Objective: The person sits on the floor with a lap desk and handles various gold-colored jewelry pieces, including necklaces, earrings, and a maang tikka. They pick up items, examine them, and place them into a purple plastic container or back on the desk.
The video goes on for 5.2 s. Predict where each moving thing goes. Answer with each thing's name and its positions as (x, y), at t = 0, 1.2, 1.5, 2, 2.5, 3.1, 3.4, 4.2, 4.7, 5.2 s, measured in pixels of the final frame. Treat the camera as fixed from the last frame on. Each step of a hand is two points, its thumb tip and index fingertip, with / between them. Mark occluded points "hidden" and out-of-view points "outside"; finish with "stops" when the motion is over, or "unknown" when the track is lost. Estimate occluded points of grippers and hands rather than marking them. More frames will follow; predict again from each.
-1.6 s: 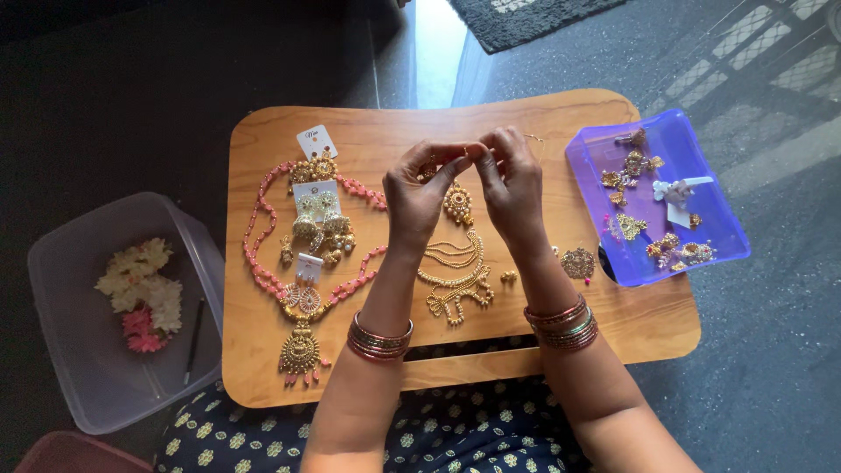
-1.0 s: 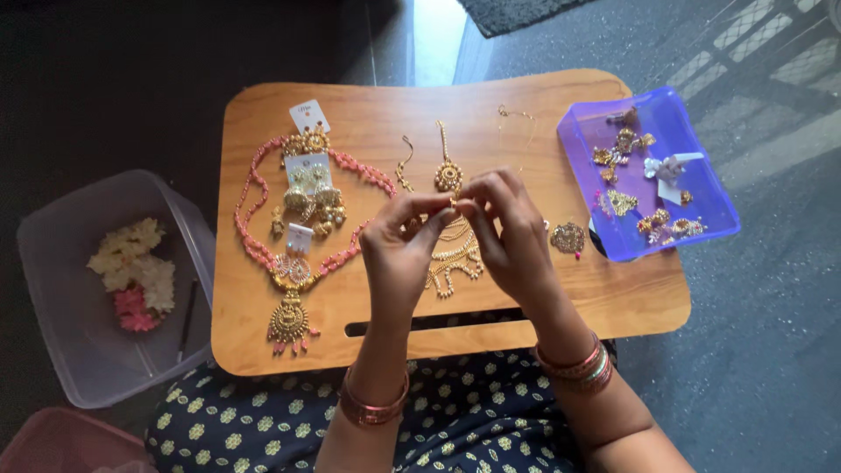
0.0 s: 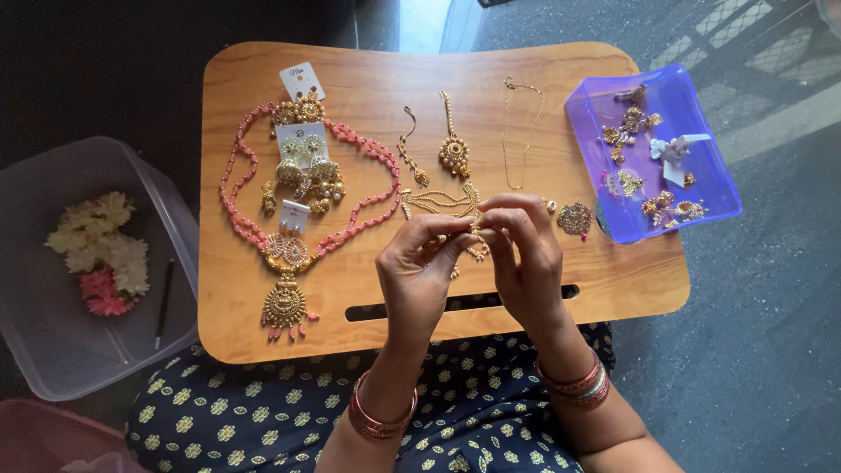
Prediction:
small gold earring: (477, 223) (476, 221) (475, 221) (474, 221) (476, 221) (473, 218) (477, 223) (506, 229) stops
gold drop earring: (439, 240) (433, 238) (432, 237) (433, 238) (435, 240) (436, 241) (438, 242) (437, 241) (477, 219) (508, 209)
left hand: (471, 236)/(466, 221) (469, 231)/(467, 216) (469, 228)/(465, 215) (471, 229)/(466, 217) (473, 232)/(468, 218) (471, 229)/(469, 217) (474, 231)/(470, 218) (475, 225)/(471, 215) (478, 226)/(479, 214) (465, 218)/(456, 212)
right hand: (484, 223)/(486, 217) (485, 215)/(489, 204) (483, 217)/(487, 204) (481, 217)/(485, 212) (480, 218)/(487, 213) (481, 217)/(483, 214) (487, 210)/(490, 215) (505, 184)/(508, 173) (491, 222)/(490, 215) (520, 198)/(522, 194)

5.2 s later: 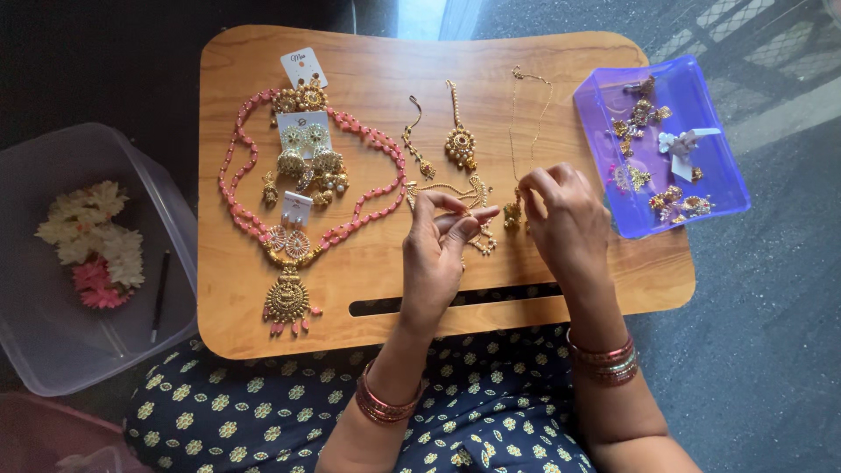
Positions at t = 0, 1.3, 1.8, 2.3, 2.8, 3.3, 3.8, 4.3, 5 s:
gold drop earring: (514, 204) (506, 188) stops
right hand: (525, 192)/(527, 188) (480, 216)/(488, 209) (481, 215)/(489, 207) (488, 215)/(492, 210) (487, 216)/(498, 207) (485, 213)/(490, 208) (479, 219)/(494, 206) (488, 217)/(492, 210) (489, 217)/(495, 212)

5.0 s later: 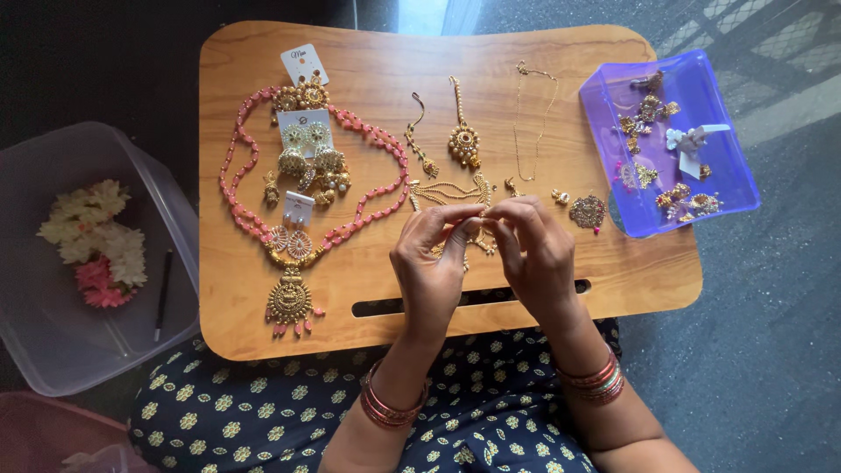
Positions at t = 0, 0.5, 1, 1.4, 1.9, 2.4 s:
tiny gold stud: (481, 218) (488, 216) (483, 215) (496, 217) (501, 221) (494, 220)
left hand: (477, 220)/(476, 205) (482, 221)/(481, 207) (478, 220)/(478, 206) (490, 227)/(488, 206) (494, 229)/(492, 211) (493, 229)/(485, 215)

